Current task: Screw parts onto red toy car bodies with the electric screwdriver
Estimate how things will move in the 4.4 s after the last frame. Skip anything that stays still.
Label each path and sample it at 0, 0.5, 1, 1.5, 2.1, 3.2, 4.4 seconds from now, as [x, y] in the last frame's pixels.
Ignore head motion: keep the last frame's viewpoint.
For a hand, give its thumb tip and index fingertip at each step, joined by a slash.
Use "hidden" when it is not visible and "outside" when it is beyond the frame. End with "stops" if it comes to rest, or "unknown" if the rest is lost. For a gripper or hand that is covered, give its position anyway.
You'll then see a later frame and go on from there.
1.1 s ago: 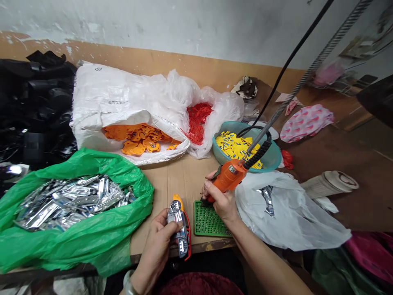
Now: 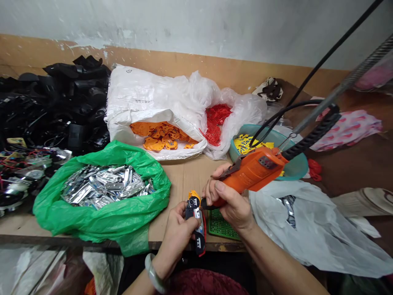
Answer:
red toy car body with orange hood: [196, 223] [198, 224] [199, 224] [200, 226] [192, 220] [191, 216] [192, 214]
orange electric screwdriver: [251, 171] [250, 174] [256, 177] [257, 179] [255, 180] [249, 180] [257, 186]
left hand: [201, 219]/[197, 214] [201, 221]/[198, 215] [203, 220]/[199, 216] [203, 223]/[201, 217] [193, 215]/[189, 210] [194, 210]/[188, 208] [196, 208]/[194, 204]
right hand: [217, 182]/[216, 176] [216, 184]/[216, 178] [217, 186]/[217, 180] [215, 192]/[217, 187] [229, 180]/[232, 177] [225, 181]/[229, 177] [219, 194]/[218, 187]

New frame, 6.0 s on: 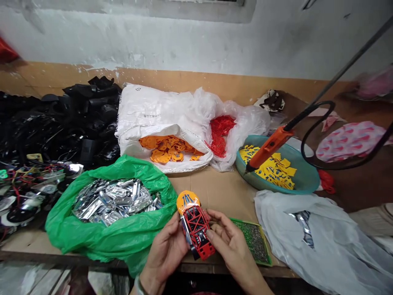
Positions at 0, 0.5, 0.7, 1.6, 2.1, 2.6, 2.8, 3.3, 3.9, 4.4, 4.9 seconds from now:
red toy car body with orange hood: [195, 225] [177, 243] [155, 258] [138, 250] [176, 224] [183, 218] [184, 219] [185, 220] [186, 217] [190, 218] [190, 217]
chrome side trim piece: hidden hidden hidden [161, 188] [188, 208] [201, 206] [195, 209] [193, 210] [196, 214] [201, 214] [200, 212]
left hand: [183, 220]/[189, 208] [177, 243]/[181, 223] [151, 257]/[163, 234] [133, 248]/[143, 231] [176, 221]/[179, 211] [185, 216]/[184, 206] [190, 217]/[186, 206] [191, 217]/[188, 206] [195, 217]/[191, 205] [199, 214]/[190, 201] [196, 206]/[189, 199]
right hand: [205, 228]/[203, 213] [229, 197]/[231, 182] [236, 180]/[238, 169] [156, 193]/[152, 185] [190, 208]/[188, 205] [204, 210]/[198, 203] [200, 215]/[193, 207] [196, 216]/[190, 209] [200, 217]/[192, 213] [200, 223]/[195, 213] [201, 219]/[197, 208]

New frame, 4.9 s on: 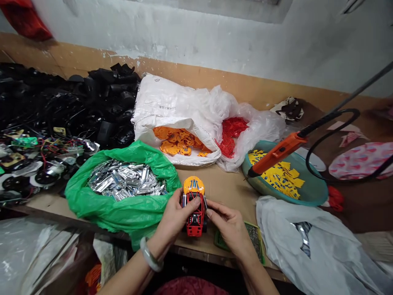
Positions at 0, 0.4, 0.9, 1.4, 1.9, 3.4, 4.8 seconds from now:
red toy car body with orange hood: [195, 206] [195, 203] [196, 208] [196, 211] [194, 207] [196, 207] [207, 229]
orange electric screwdriver: [277, 154] [277, 154] [277, 154] [277, 154] [277, 154] [277, 154] [289, 201]
chrome side trim piece: [204, 203] [204, 201] [204, 205] [207, 209] [205, 199] [198, 212] [207, 227]
left hand: [203, 197]/[195, 190] [202, 192]/[200, 191] [199, 203]/[197, 193] [204, 204]/[197, 195] [198, 196]/[196, 196] [205, 206]/[202, 201] [216, 225]/[210, 223]
right hand: [206, 210]/[202, 200] [204, 206]/[202, 197] [206, 213]/[200, 204] [207, 216]/[201, 206] [205, 204]/[198, 202] [197, 227]/[201, 201] [240, 196]/[242, 194]

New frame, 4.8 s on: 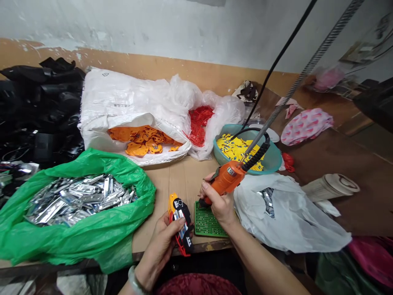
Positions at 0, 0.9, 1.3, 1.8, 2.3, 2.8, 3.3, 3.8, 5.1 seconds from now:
orange electric screwdriver: [226, 179] [228, 177] [217, 170] [205, 171] [207, 175] [229, 182] [228, 185] [228, 186] [220, 188]
left hand: [187, 217]/[184, 216] [184, 220]/[183, 215] [185, 220]/[183, 212] [185, 220]/[184, 212] [186, 219]/[184, 211] [181, 214]/[178, 208] [182, 212]/[178, 207] stops
right hand: [203, 183]/[207, 180] [209, 179]/[211, 175] [200, 180]/[200, 176] [194, 182]/[194, 177] [189, 187]/[192, 184] [209, 186]/[211, 182] [207, 190]/[209, 186] [208, 190]/[210, 186] [202, 193]/[203, 187]

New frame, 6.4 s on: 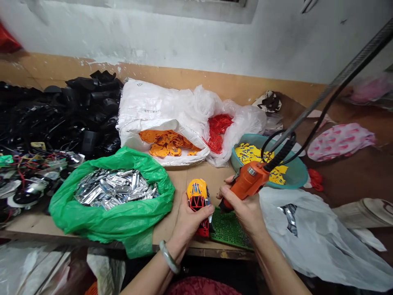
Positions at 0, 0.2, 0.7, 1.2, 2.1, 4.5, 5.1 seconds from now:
red toy car body with orange hood: [200, 206] [204, 199] [210, 196] [213, 193] [193, 207] hidden [199, 198]
orange electric screwdriver: [246, 183] [242, 180] [242, 170] [238, 168] [253, 154] [254, 147] [254, 147]
yellow plastic roof piece: hidden hidden hidden hidden hidden [269, 161] [221, 201]
left hand: [214, 205]/[200, 190] [216, 197]/[206, 183] [214, 202]/[203, 178] [210, 187]/[205, 176] [192, 207]/[190, 189] unknown
right hand: [221, 186]/[228, 180] [217, 186]/[226, 180] [217, 176]/[224, 171] [214, 173]/[221, 169] [243, 172]/[257, 161] [265, 150]/[267, 147] [221, 200]/[213, 194]

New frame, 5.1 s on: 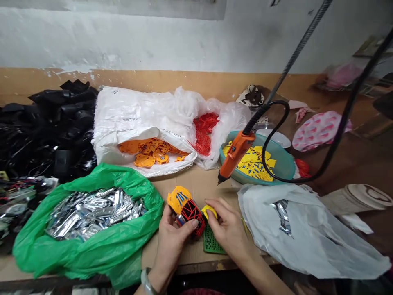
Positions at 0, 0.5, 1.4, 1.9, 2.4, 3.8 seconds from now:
red toy car body with orange hood: [186, 211] [175, 214] [174, 211] [175, 210] [176, 211] [180, 215]
yellow plastic roof piece: [209, 211] [186, 214] [191, 209] [194, 206] [187, 211] [184, 215]
left hand: [197, 218]/[183, 200] [182, 216]/[175, 202] [176, 215]/[173, 196] [178, 214]/[173, 197] [178, 216]/[172, 198] [185, 217]/[179, 203]
right hand: [209, 210]/[201, 204] [189, 222]/[179, 206] [190, 215]/[189, 202] [192, 213]/[193, 200] [187, 217]/[185, 204] [184, 224]/[182, 211]

